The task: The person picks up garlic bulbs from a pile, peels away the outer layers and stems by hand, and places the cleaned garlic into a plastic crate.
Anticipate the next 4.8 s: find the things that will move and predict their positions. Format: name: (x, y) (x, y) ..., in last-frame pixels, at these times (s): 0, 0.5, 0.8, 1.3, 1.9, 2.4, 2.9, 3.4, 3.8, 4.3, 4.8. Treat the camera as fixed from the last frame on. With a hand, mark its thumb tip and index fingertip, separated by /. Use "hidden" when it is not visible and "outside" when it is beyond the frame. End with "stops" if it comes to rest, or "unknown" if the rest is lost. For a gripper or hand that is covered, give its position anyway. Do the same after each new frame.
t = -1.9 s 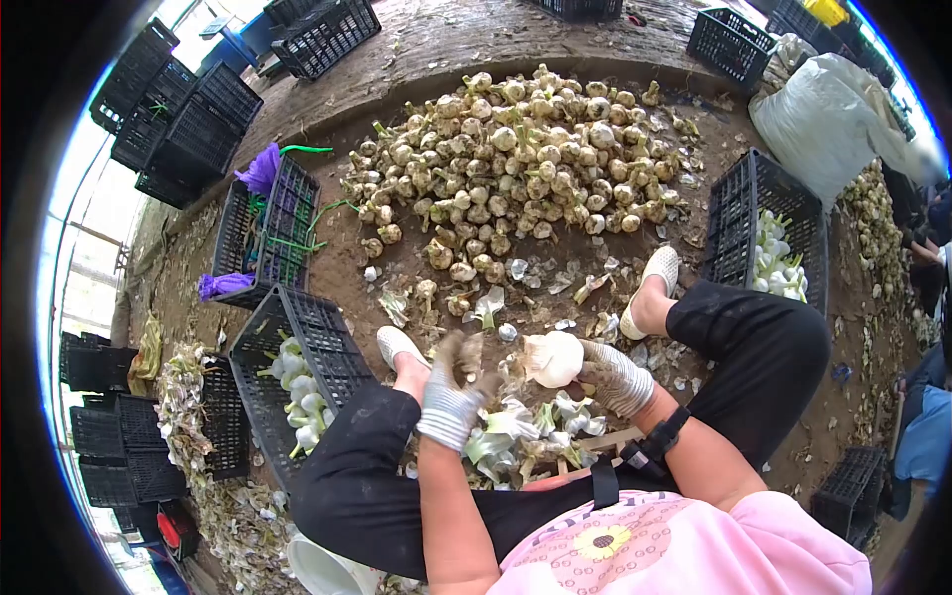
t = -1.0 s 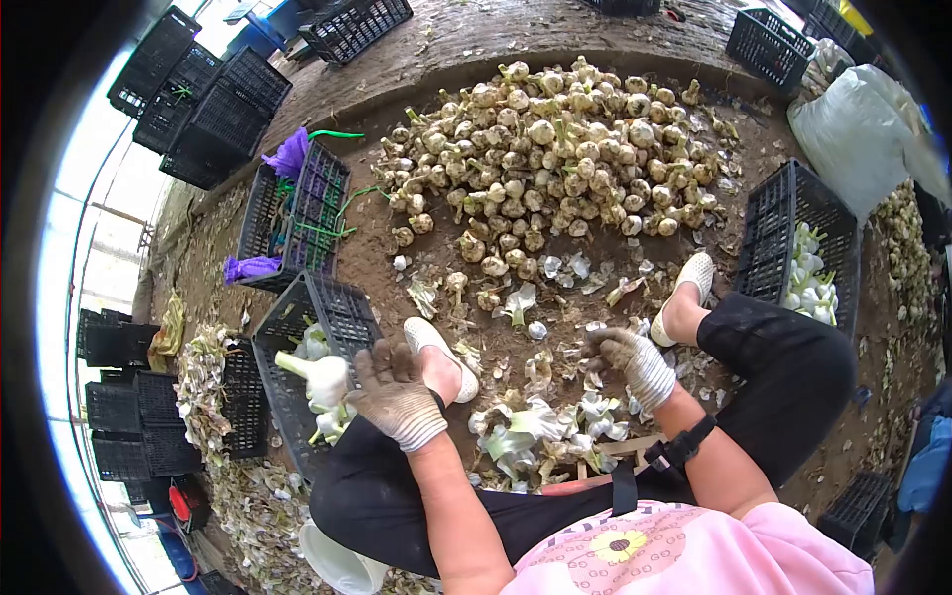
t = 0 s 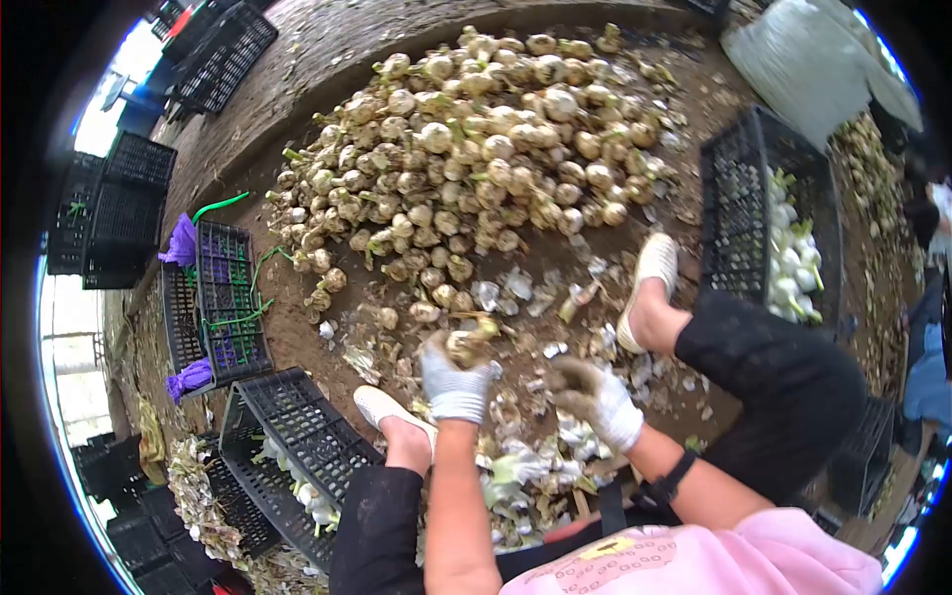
garlic bulb with green stem: (466, 348) (583, 501) (584, 503) (560, 505) (565, 532) (564, 502) (543, 503) (569, 509) (567, 497) (579, 514) (582, 510)
left hand: (474, 349)/(447, 332) (589, 487)/(551, 463) (586, 489)/(571, 476) (531, 490)/(508, 458) (565, 569)/(510, 489) (530, 488)/(527, 485) (505, 456)/(502, 456) (510, 471)/(488, 462) (551, 497)/(545, 493) (526, 512)/(522, 509) (589, 523)/(569, 505)
right hand: (560, 396)/(556, 370) (580, 458)/(573, 448) (580, 452)/(570, 446) (576, 479)/(564, 466) (566, 518)/(539, 471) (570, 505)/(552, 465) (573, 528)/(542, 474) (589, 512)/(550, 468) (565, 504)/(560, 450) (616, 524)/(556, 461) (609, 457)/(556, 463)

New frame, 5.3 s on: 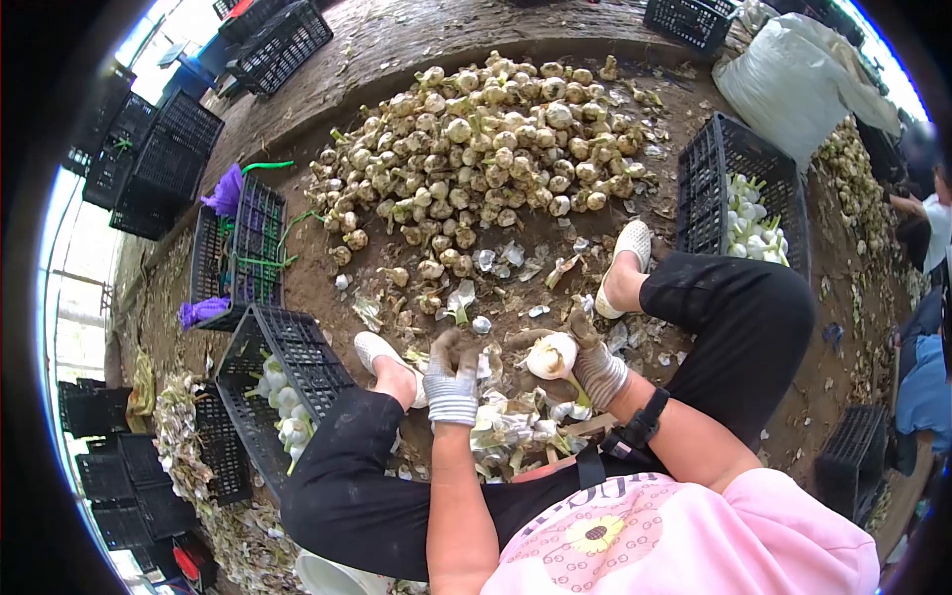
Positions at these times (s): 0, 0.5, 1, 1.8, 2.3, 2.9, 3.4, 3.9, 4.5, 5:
garlic bulb with green stem: (552, 356) (546, 354) (547, 361) (543, 369) (544, 367) (550, 362) (536, 386) (547, 365) (682, 234) hidden
left hand: (466, 345)/(465, 341) (532, 373)/(526, 352) (516, 358)/(519, 355) (520, 373)/(522, 365) (529, 381)/(526, 369) (477, 355)/(445, 339) (512, 323)/(528, 316) (525, 356)/(510, 323) (578, 344)/(547, 304) (473, 308)/(472, 304)
right hand: (588, 304)/(518, 344) (562, 326)/(527, 332) (562, 323)/(523, 341) (554, 332)/(523, 352) (556, 333)/(528, 349) (578, 309)/(512, 354) (536, 348)/(515, 381) (563, 316)/(520, 354) (713, 250)/(675, 243) (555, 252)/(529, 261)

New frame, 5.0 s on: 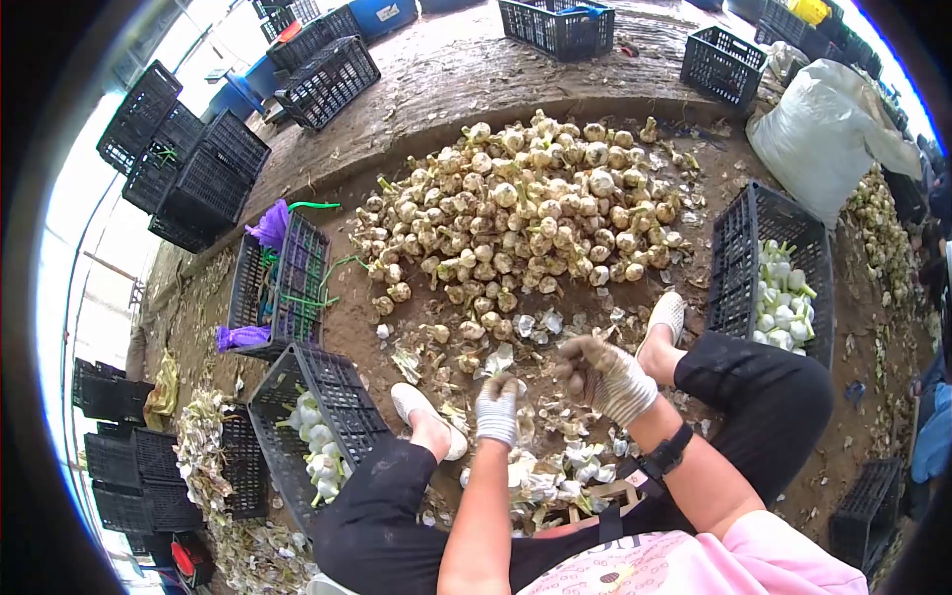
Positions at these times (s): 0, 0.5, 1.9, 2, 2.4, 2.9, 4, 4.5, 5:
large garlic bulb with long stem: hidden (466, 226) (537, 423) (533, 423) (525, 436) (521, 431) (548, 435) (554, 405) (556, 418)
left hand: (513, 379)/(512, 375) (485, 236)/(470, 218) (556, 441)/(520, 404) (553, 442)/(515, 406) (477, 423)/(531, 410) (483, 416)/(507, 403) (506, 424)/(507, 424) (444, 428)/(453, 419) (433, 415)/(439, 414)
right hand: (597, 346)/(572, 351) (587, 346)/(578, 355) (544, 401)/(540, 391) (547, 404)/(542, 394) (559, 426)/(550, 409) (590, 376)/(584, 373) (554, 462)/(537, 419) (572, 411)/(553, 406) (574, 426)/(554, 421)

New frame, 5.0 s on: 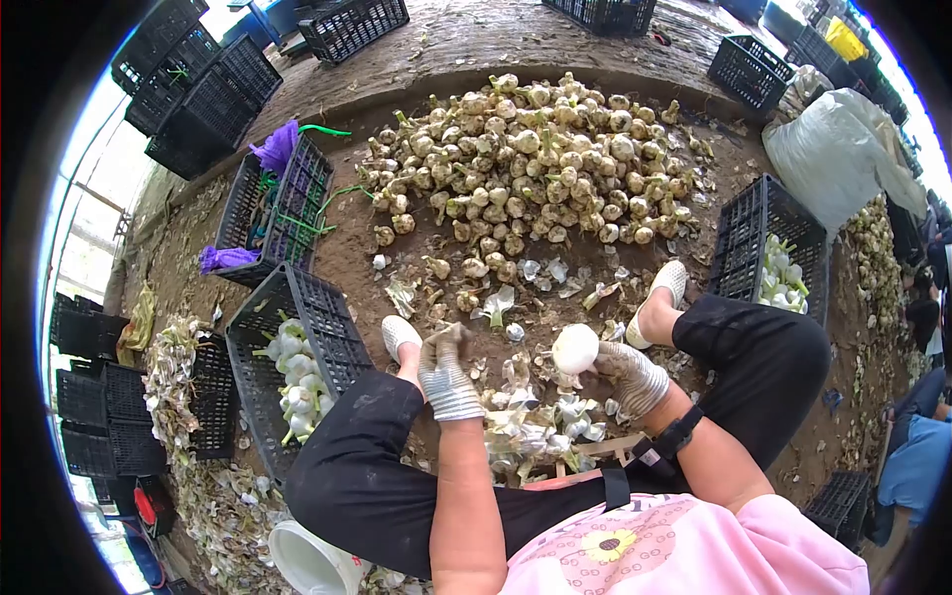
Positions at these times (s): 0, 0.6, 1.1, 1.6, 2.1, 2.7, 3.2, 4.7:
garlic bulb with thick stem: (466, 300) (466, 300) (474, 275) (554, 357) (565, 360) (564, 361) (552, 364) (581, 357)
left hand: (446, 331)/(451, 332) (433, 307)/(431, 312) (488, 267)/(472, 262) (584, 365)/(560, 318) (589, 374)/(577, 331) (583, 375)/(571, 333) (542, 344)/(547, 334) (539, 344)/(539, 343)
right hand: (597, 356)/(571, 353) (576, 334)/(562, 338) (592, 316)/(580, 321) (584, 330)/(578, 332) (589, 337)/(585, 340) (588, 333)/(577, 340) (587, 348)/(577, 339) (598, 368)/(575, 338)

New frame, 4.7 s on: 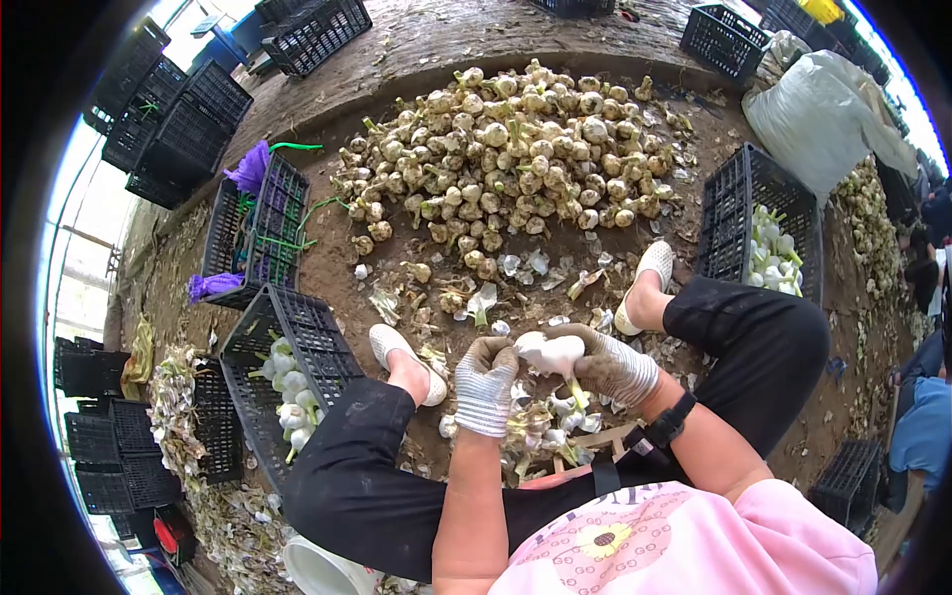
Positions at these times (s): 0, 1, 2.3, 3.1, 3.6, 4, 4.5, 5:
garlic bulb with thick stem: (559, 354) (741, 257) hidden hidden hidden hidden hidden hidden
small garlic bulb with stem: (486, 269) (486, 269) (532, 348) (522, 363) (505, 375) (519, 352) (493, 367) (552, 357)
left hand: (512, 346)/(512, 345) (541, 330)/(536, 324) (559, 352)/(536, 317) (562, 366)/(538, 343) (513, 352)/(533, 348) (565, 357)/(526, 326) (471, 351)/(510, 335) (549, 362)/(549, 353)
right hand: (570, 368)/(547, 338) (734, 298)/(687, 267) (574, 321)/(568, 324) (565, 356)/(559, 353) (551, 367)/(543, 361) (556, 371)/(548, 360) (556, 380)/(549, 342) (561, 371)/(557, 347)

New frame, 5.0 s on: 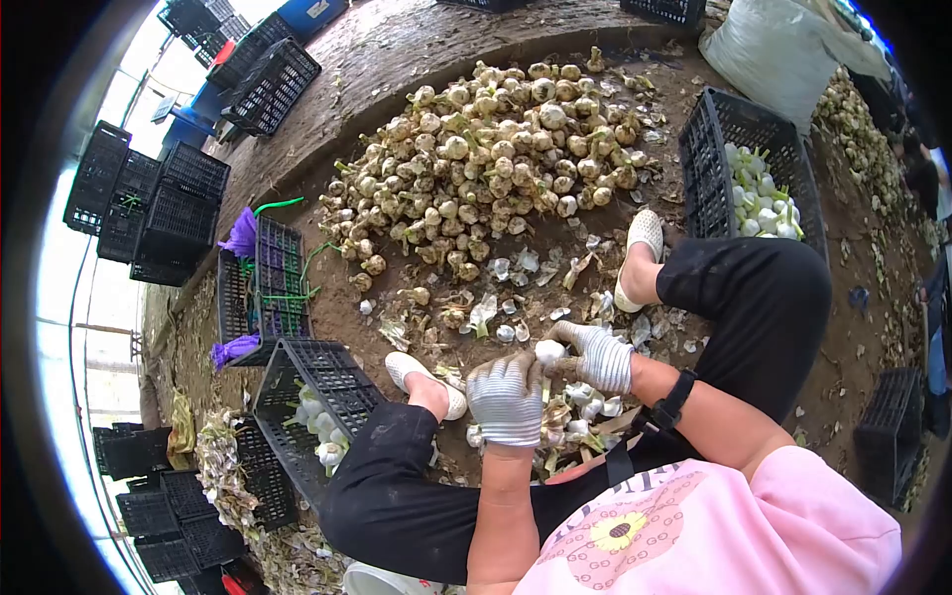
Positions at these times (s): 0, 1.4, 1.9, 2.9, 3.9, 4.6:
small garlic bulb with stem: (549, 354) (611, 306) hidden hidden hidden hidden
small garlic bulb: (451, 315) (451, 315) (451, 315) (546, 355) (483, 377) (544, 353)
left hand: (531, 364)/(530, 356) (561, 387)/(547, 384) (466, 342)/(442, 344) (571, 362)/(544, 326) (455, 354)/(468, 344) (533, 364)/(525, 357)
right hand: (547, 370)/(541, 346) (640, 262)/(594, 284) (566, 307)/(550, 322) (559, 322)/(556, 327) (570, 320)/(559, 307) (542, 362)/(542, 341)

